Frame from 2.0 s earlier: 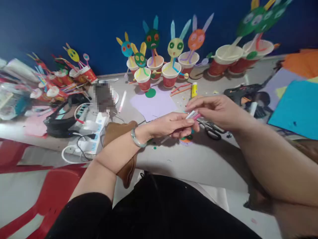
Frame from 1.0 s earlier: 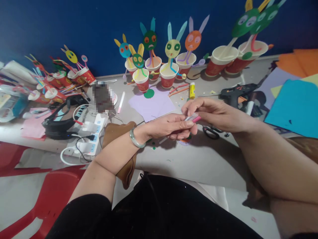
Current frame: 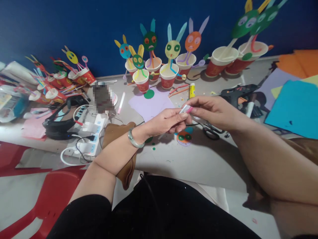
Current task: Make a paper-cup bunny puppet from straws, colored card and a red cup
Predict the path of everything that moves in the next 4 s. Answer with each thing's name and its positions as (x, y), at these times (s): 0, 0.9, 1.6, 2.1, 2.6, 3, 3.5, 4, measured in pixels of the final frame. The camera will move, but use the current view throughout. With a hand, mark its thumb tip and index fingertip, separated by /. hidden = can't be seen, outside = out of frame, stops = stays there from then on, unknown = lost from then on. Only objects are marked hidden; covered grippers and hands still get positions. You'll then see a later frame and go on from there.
bundle of pink and white straws: (183, 113) (174, 104) (173, 104) (173, 103) (173, 107) (176, 111) (185, 122) (188, 119)
roll of clear tape: hidden (195, 108) (197, 107) (193, 108) (189, 109) (186, 109) (184, 106) (185, 106)
left hand: (192, 112)/(189, 123) (185, 99)/(183, 110) (182, 100)/(178, 112) (178, 102)/(180, 106) (176, 105)/(175, 112) (177, 112)/(175, 119) (196, 125)/(191, 132) (205, 123)/(194, 131)
right hand: (184, 112)/(183, 111) (190, 112)/(184, 103) (192, 110)/(184, 104) (186, 112)/(189, 102) unknown

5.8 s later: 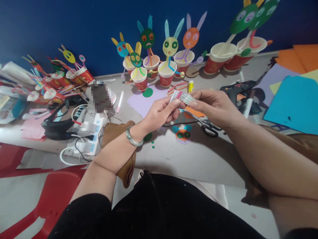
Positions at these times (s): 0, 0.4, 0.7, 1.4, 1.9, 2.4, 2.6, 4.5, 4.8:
bundle of pink and white straws: (174, 100) (173, 99) (173, 101) (174, 106) (169, 106) (168, 118) (164, 113) (166, 113) (168, 112)
roll of clear tape: (187, 99) (186, 99) (185, 100) (184, 103) (182, 103) (187, 106) (181, 103) (177, 98) (178, 96)
black-handled scissors: (204, 125) (204, 125) (204, 125) (204, 125) (204, 125) (204, 125) (204, 125) (172, 120) (170, 118)
left hand: (185, 94)/(182, 108) (182, 95)/(176, 100) (181, 98)/(175, 99) (186, 105)/(178, 104) (182, 98)/(175, 102) (179, 95)/(175, 100) (172, 90)/(168, 96) (166, 92)/(167, 93) (166, 90)/(168, 92)

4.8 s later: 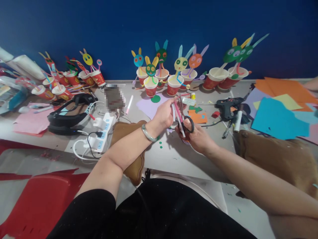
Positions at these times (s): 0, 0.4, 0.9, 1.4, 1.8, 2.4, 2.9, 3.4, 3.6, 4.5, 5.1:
bundle of pink and white straws: (177, 116) (176, 117) (174, 115) (180, 118) (183, 119) (182, 119) (186, 119) (188, 122) (189, 122) (191, 120) (191, 121)
roll of clear tape: (189, 102) (190, 102) (186, 103) (196, 105) (199, 105) (203, 106) (207, 108) (225, 104) stops
black-handled scissors: (183, 119) (185, 117) (210, 121) (216, 126) stops
left hand: (177, 97)/(179, 98) (179, 99)/(180, 100) (177, 100)/(180, 99) (187, 101)/(183, 103) (191, 104)/(185, 108) (194, 103)/(185, 108) (197, 105)/(186, 109) (203, 108)/(190, 112) (203, 108)/(187, 112) (206, 110)/(189, 113) (206, 110)/(189, 114)
right hand: (183, 117)/(180, 131) (187, 116)/(185, 129) (214, 125)/(222, 127) (189, 106)/(189, 100) (193, 101)/(187, 104) (201, 106)/(198, 94) (200, 106)/(197, 105) (190, 115)/(190, 119) (189, 115)/(192, 117) (194, 116)/(193, 115) (194, 115)/(195, 117)

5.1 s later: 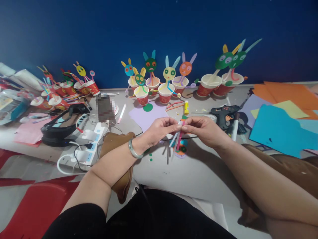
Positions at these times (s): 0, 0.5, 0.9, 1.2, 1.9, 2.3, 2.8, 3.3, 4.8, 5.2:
bundle of pink and white straws: (177, 135) (179, 137) (180, 137) (179, 138) (180, 137) (175, 130) stops
yellow glue stick: (186, 108) (186, 108) (186, 108) (186, 108) (186, 108) (186, 108) (182, 106) (176, 111) stops
left hand: (189, 125)/(176, 127) (190, 124)/(177, 128) (189, 124)/(177, 128) (189, 124)/(177, 128) (190, 126)/(176, 129) (182, 119)/(172, 122) (175, 115)/(169, 119) (175, 116)/(170, 120) (179, 118)/(172, 122) (178, 117)/(173, 121)
right hand: (179, 129)/(183, 129) (182, 126)/(183, 131) (181, 128)/(181, 130) (181, 126)/(182, 131) (181, 126)/(183, 130) (181, 119)/(183, 124) (182, 108)/(183, 104) (186, 98)/(185, 95) (252, 101)/(248, 96) (209, 88)/(213, 85)

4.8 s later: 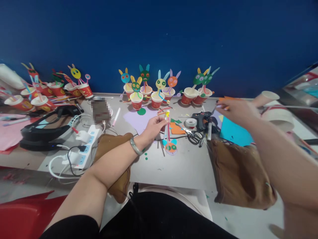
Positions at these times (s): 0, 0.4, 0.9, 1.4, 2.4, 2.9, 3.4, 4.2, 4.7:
red cup with yellow-eared green bunny: (189, 96) (187, 95) (181, 94) stops
red cup with blue-eared green bunny: (203, 96) (203, 96) (203, 96) (203, 96) (198, 96) stops
right hand: (219, 108)/(216, 105) (190, 98)/(193, 96) (183, 96)/(185, 96) (188, 96)/(189, 96) (202, 95)/(205, 89) (201, 97)/(202, 96) (199, 98)/(203, 93) (184, 97)/(184, 97) (176, 106)/(178, 109)

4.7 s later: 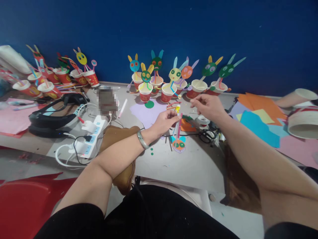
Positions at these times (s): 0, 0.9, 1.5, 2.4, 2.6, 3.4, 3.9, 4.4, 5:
bundle of pink and white straws: (178, 127) (179, 128) (179, 129) (169, 125) (168, 122) (173, 123) (173, 124) (176, 121) (175, 120)
yellow glue stick: (178, 109) (178, 109) (178, 109) (178, 109) (179, 108) (206, 99) (192, 109) (191, 109) (190, 112)
left hand: (183, 116)/(178, 117) (183, 116)/(178, 117) (185, 115)/(176, 120) (177, 112)/(174, 115) (176, 115)/(176, 116) (181, 116)/(183, 120) (185, 117)/(183, 123) (184, 120)/(184, 124) (181, 120)/(182, 123)
right hand: (189, 100)/(190, 104) (177, 119)/(182, 122) (180, 121)/(184, 127) (189, 114)/(185, 112) (182, 112)/(176, 111) (193, 104)/(199, 103) (183, 114)/(185, 112) (182, 112)/(183, 108) (180, 115)/(180, 110)

